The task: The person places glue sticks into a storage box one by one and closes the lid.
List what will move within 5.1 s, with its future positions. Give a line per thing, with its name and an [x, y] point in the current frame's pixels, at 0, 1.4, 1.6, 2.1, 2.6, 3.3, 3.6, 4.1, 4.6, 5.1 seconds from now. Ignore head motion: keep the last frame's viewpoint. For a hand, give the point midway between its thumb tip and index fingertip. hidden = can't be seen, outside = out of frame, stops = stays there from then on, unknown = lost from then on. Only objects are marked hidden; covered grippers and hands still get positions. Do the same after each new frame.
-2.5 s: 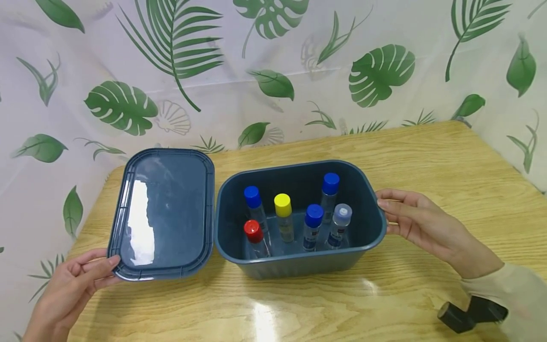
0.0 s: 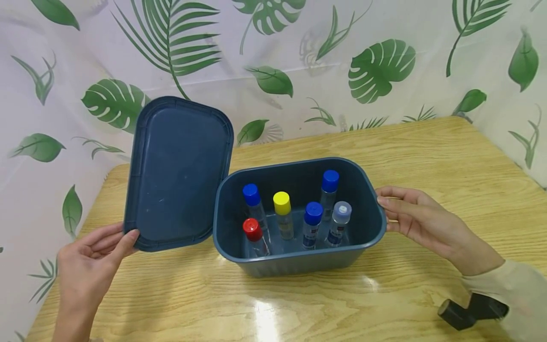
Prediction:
dark blue plastic box lid: [179, 172] [206, 164] [216, 166] [245, 167] [276, 181] [291, 189] [292, 193] [293, 187] [298, 196] [295, 200]
left hand: [153, 224] [163, 221] [170, 220] [189, 214] [213, 214] [225, 217] [228, 219] [215, 197] [226, 201] [232, 206]

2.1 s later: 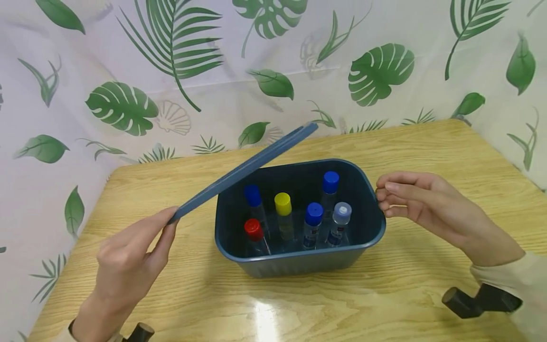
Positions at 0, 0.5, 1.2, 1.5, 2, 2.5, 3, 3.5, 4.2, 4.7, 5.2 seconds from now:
dark blue plastic box lid: [247, 168] [278, 181] [292, 190] [293, 193] [294, 188] [299, 197] [296, 201] [299, 203] stops
left hand: [192, 214] [216, 213] [227, 217] [230, 219] [217, 197] [228, 202] [233, 207] [235, 210] [236, 204] [254, 178] [260, 183]
right hand: [385, 187] [377, 184] [374, 179] [374, 184] [380, 183] [378, 183] [368, 183] [369, 178] [367, 180] [346, 170] [340, 175]

